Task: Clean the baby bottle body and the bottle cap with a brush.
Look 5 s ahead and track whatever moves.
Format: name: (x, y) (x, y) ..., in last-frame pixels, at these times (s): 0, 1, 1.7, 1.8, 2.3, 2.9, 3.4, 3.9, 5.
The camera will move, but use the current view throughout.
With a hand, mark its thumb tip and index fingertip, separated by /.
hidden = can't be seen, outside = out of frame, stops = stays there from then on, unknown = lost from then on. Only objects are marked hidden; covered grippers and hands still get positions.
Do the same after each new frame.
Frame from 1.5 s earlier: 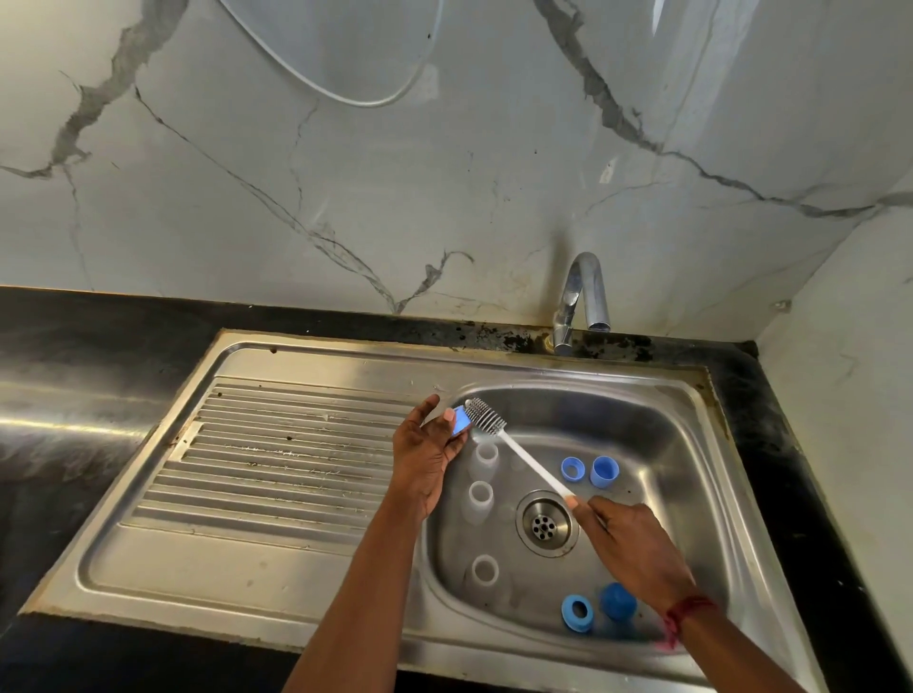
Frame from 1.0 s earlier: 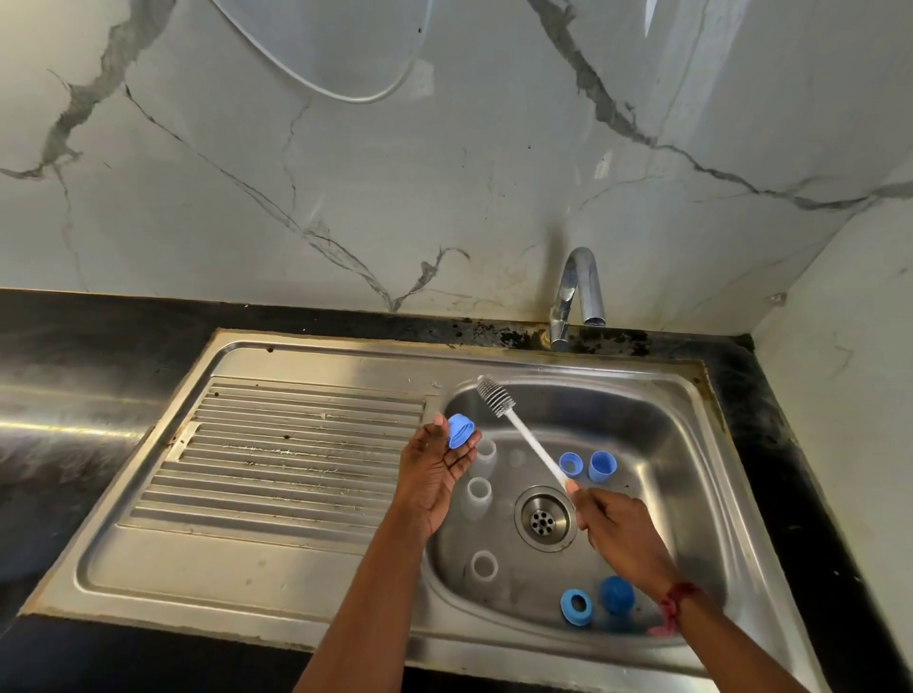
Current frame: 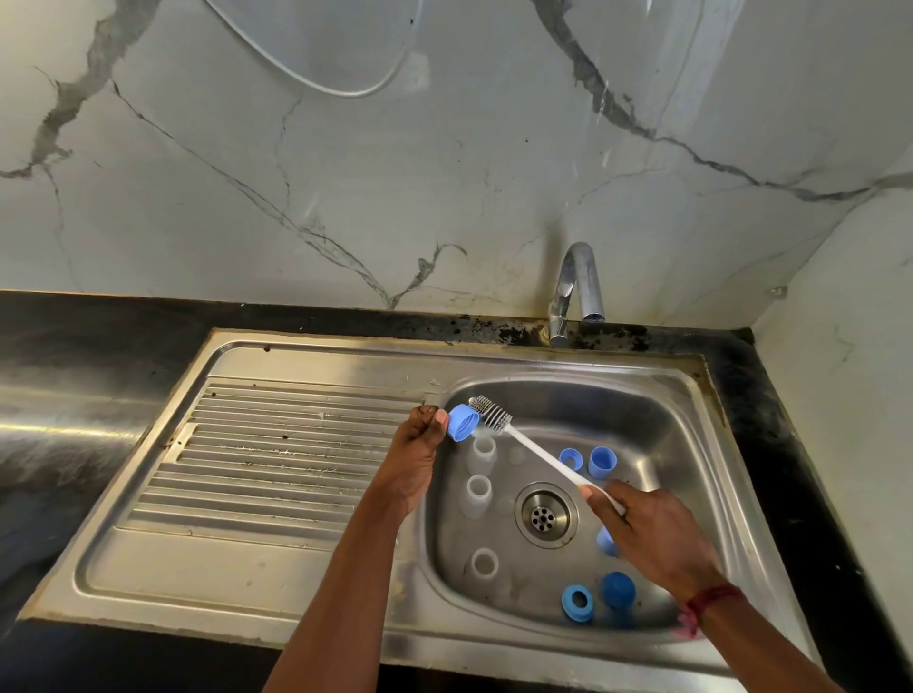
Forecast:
white bottle brush: (545, 456) (543, 445) (528, 450) (528, 451) (541, 431) (530, 422) (529, 428) (530, 428) (532, 444)
blue bottle collar ring: (462, 421) (456, 405) (461, 380) (460, 381) (457, 401) (465, 401) (460, 404) (454, 406) (468, 414)
left hand: (447, 417)/(449, 427) (440, 406)/(453, 407) (450, 386)/(465, 387) (447, 391)/(458, 390) (451, 400)/(456, 400) (460, 399)/(463, 402) (450, 395)/(443, 407) (441, 403)/(449, 405) (474, 416)/(455, 417)
right hand: (593, 491)/(620, 519) (584, 478)/(610, 513) (569, 479)/(612, 517) (569, 482)/(612, 518) (587, 468)/(608, 495) (569, 453)/(593, 489) (570, 457)/(600, 494) (570, 460)/(605, 498) (571, 486)/(601, 534)

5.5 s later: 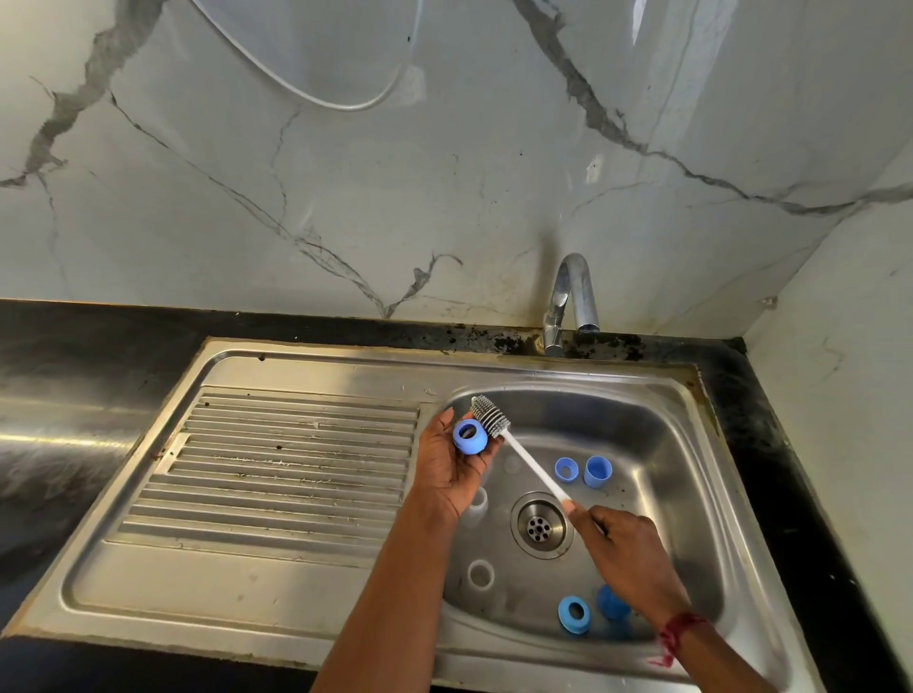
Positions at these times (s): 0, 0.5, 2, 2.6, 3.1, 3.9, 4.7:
white bottle brush: (529, 460) (538, 478) (498, 433) (498, 442) (513, 443) (516, 465) (593, 469)
blue bottle collar ring: (469, 436) (461, 434) (442, 409) (448, 422) (440, 419) (464, 463) (571, 507)
left hand: (459, 411)/(481, 410) (422, 412)/(466, 406) (409, 386)/(447, 376) (412, 397)/(457, 390) (407, 400)/(447, 390) (434, 435)/(465, 440) (560, 483)/(568, 507)
right hand: (569, 505)/(609, 552) (575, 518)/(609, 557) (542, 462)/(574, 490) (543, 472)/(572, 494) (554, 471)/(583, 501) (559, 491)/(595, 529) (621, 509)/(622, 555)

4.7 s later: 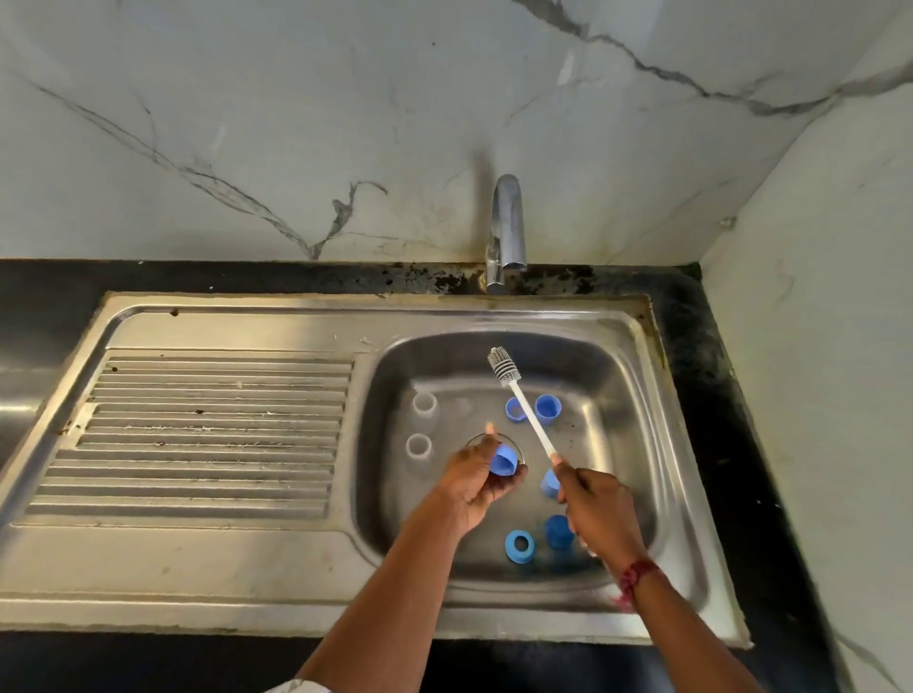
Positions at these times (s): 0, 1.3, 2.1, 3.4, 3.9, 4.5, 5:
white bottle brush: (531, 416) (533, 382) (529, 377) (468, 435) (430, 416) (412, 391) (416, 387)
blue bottle collar ring: (502, 459) (533, 456) stops
tall blue bottle cap: (552, 484) (552, 484) (556, 479) (384, 384) (370, 369) (349, 340) (349, 347)
left hand: (499, 430)/(510, 451) (526, 463)/(528, 459) (556, 482)/(557, 463) (373, 381)/(370, 384) (358, 360)/(347, 360) (329, 343)/(332, 334) (338, 352)/(327, 340)
right hand: (557, 455)/(558, 499) (559, 410)/(577, 450) (554, 406)/(570, 449) (514, 469)/(546, 497) (469, 452)/(502, 462) (449, 420)/(486, 452) (458, 421)/(491, 461)

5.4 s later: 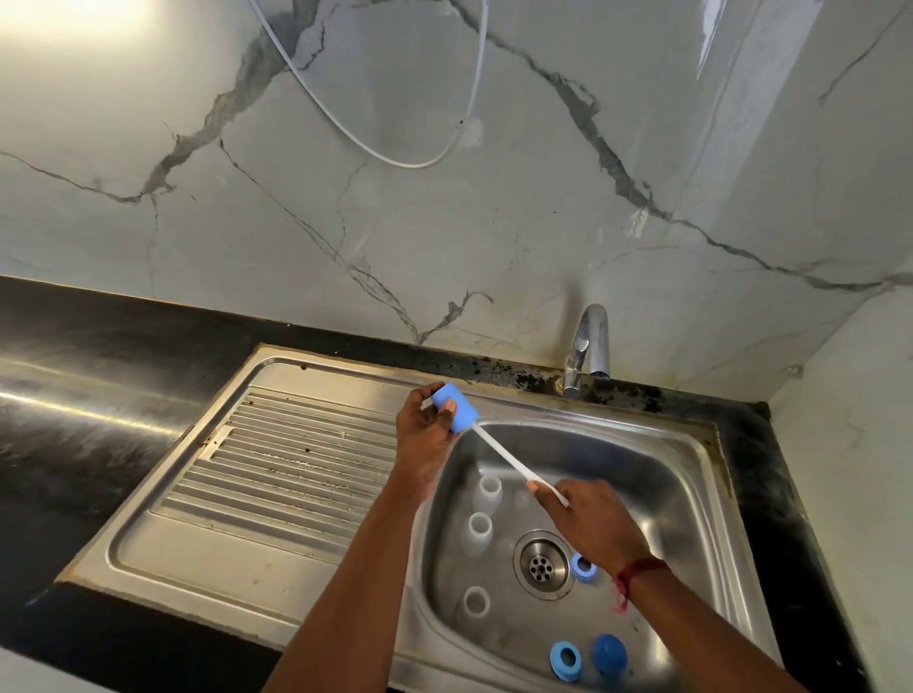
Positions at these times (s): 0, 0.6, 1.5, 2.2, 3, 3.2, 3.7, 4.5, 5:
white bottle brush: (504, 453) (493, 463) (503, 462) (513, 461) (527, 476) (520, 483) (529, 468) (538, 471) (540, 481)
tall blue bottle cap: (455, 407) (431, 405) (427, 398) (430, 402) (427, 444) (436, 446) (447, 442) (456, 443) (454, 434)
left hand: (453, 404)/(448, 390) (419, 405)/(415, 394) (422, 399)/(415, 384) (426, 405)/(420, 390) (419, 425)/(426, 425) (429, 425)/(440, 422) (432, 405)/(448, 424) (462, 442)/(459, 429) (473, 461)/(453, 416)
right hand: (535, 480)/(572, 520) (530, 494)/(559, 535) (535, 489)/(568, 529) (552, 499)/(573, 539) (568, 509)/(605, 547) (562, 514)/(598, 551) (567, 501)/(591, 537) (575, 509)/(610, 542) (587, 512)/(626, 543)

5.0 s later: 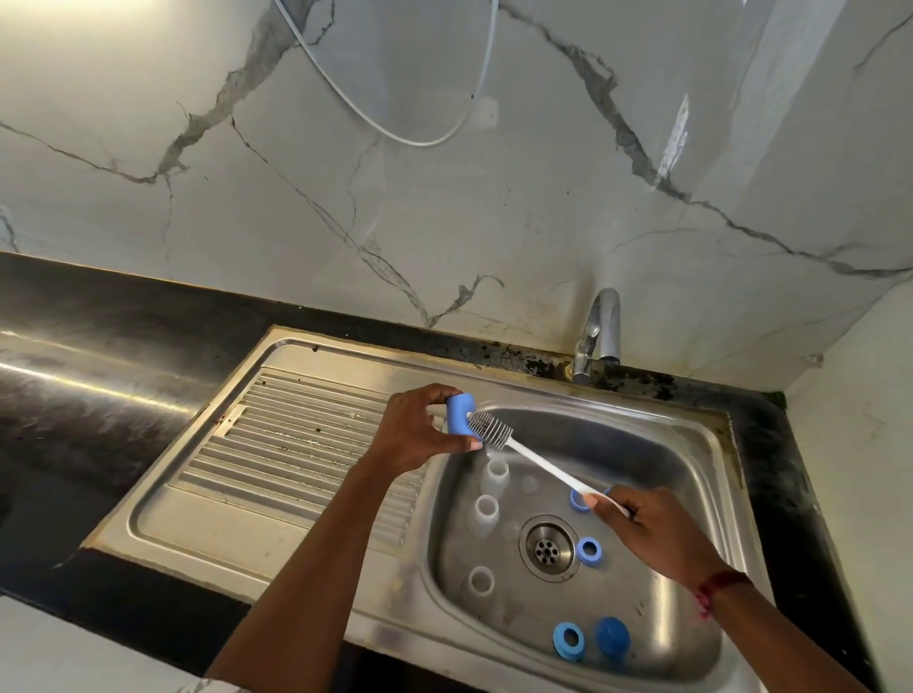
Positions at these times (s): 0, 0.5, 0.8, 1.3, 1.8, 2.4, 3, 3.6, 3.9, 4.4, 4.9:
white bottle brush: (546, 464) (548, 452) (542, 418) (544, 427) (538, 429) (535, 434) (530, 449) (538, 445) (541, 444) (535, 457) (529, 473)
tall blue bottle cap: (461, 416) (459, 401) (472, 395) (460, 389) (458, 387) (464, 387) (467, 397) (470, 382) stops
left hand: (479, 443)/(460, 398) (476, 421)/(449, 384) (488, 409)/(462, 376) (479, 394)/(459, 382) (461, 379)/(459, 384) (459, 381)/(473, 391) (459, 393)/(485, 402) (468, 381)/(485, 386) (471, 389)/(489, 393) (466, 390)/(483, 397) (473, 381)/(482, 398)
right hand: (592, 495)/(631, 527) (588, 482)/(617, 518) (577, 448)/(611, 483) (579, 459)/(613, 493) (574, 465)/(609, 501) (566, 473)/(592, 515) (562, 493)/(577, 534) (564, 484)/(585, 525) (570, 481)/(591, 526) (562, 497)/(579, 541) (573, 501)/(590, 525)

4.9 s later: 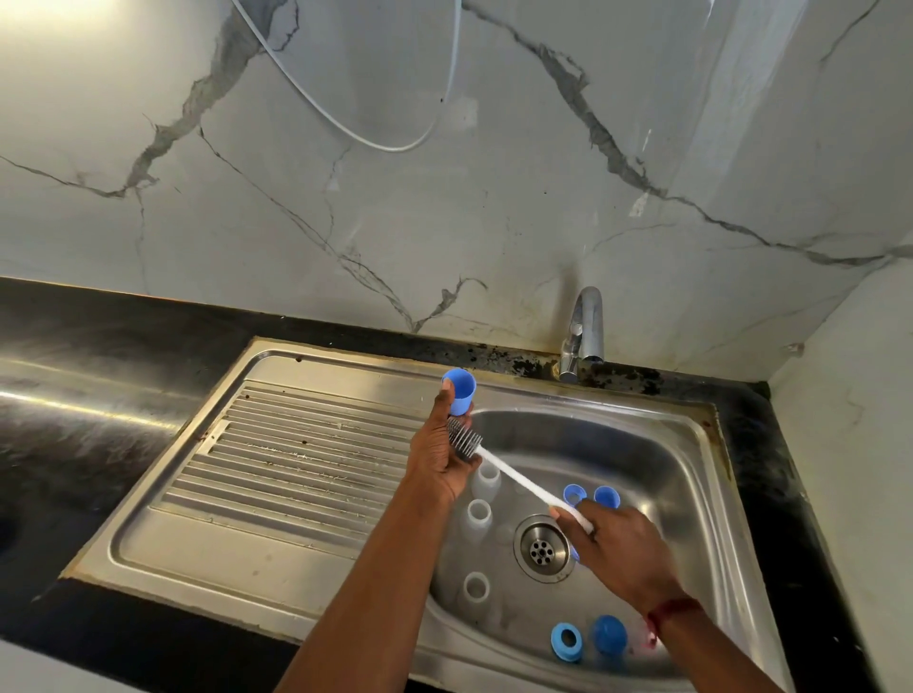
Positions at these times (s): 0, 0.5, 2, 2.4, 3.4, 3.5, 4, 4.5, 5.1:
white bottle brush: (518, 477) (532, 451) (475, 450) (481, 452) (536, 453) (538, 452) (544, 446) (551, 475) (548, 464)
tall blue bottle cap: (458, 390) (458, 388) (468, 378) (478, 378) (448, 407) (444, 410) (455, 441) (470, 448) (467, 427)
left hand: (457, 387)/(468, 404) (457, 390)/(468, 405) (473, 383)/(457, 390) (482, 382)/(464, 393) (457, 415)/(439, 405) (454, 420)/(434, 407) (455, 444)/(458, 419) (481, 463)/(475, 431) (480, 440)/(467, 409)
right hand: (563, 504)/(581, 526) (577, 482)/(600, 505) (499, 485)/(514, 538) (501, 493)/(504, 547) (582, 483)/(611, 518) (585, 484)/(607, 520) (582, 482)/(612, 525) (593, 506)/(623, 546) (588, 495)/(608, 528)

